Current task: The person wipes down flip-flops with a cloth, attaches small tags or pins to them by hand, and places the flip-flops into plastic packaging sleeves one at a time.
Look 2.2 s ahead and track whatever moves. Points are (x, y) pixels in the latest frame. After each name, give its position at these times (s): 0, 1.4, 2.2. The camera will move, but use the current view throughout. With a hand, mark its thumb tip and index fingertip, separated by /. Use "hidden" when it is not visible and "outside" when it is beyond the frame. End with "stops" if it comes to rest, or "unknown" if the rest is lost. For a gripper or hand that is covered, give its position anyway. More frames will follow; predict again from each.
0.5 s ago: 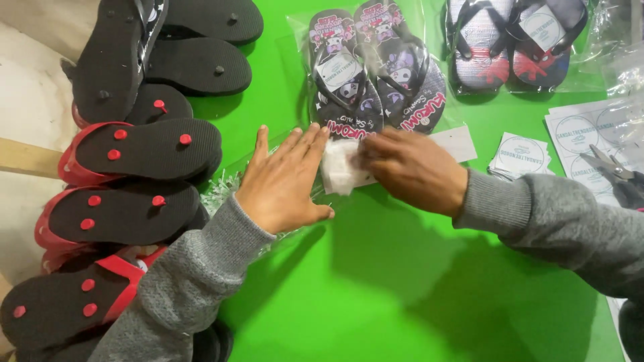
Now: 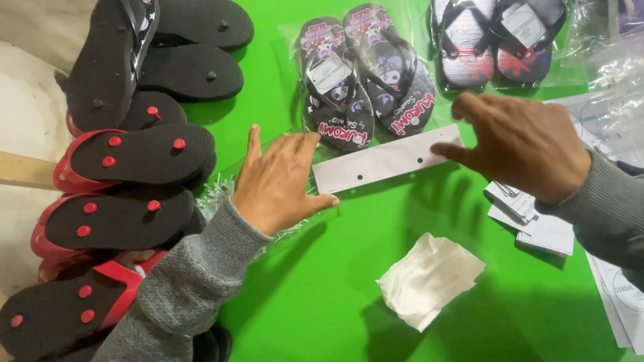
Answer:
Kuromi flip-flops in plastic sleeve: (368, 86) hidden (353, 48)
left hand: (338, 203)/(315, 130) (339, 170)/(321, 150) (334, 173)/(317, 160)

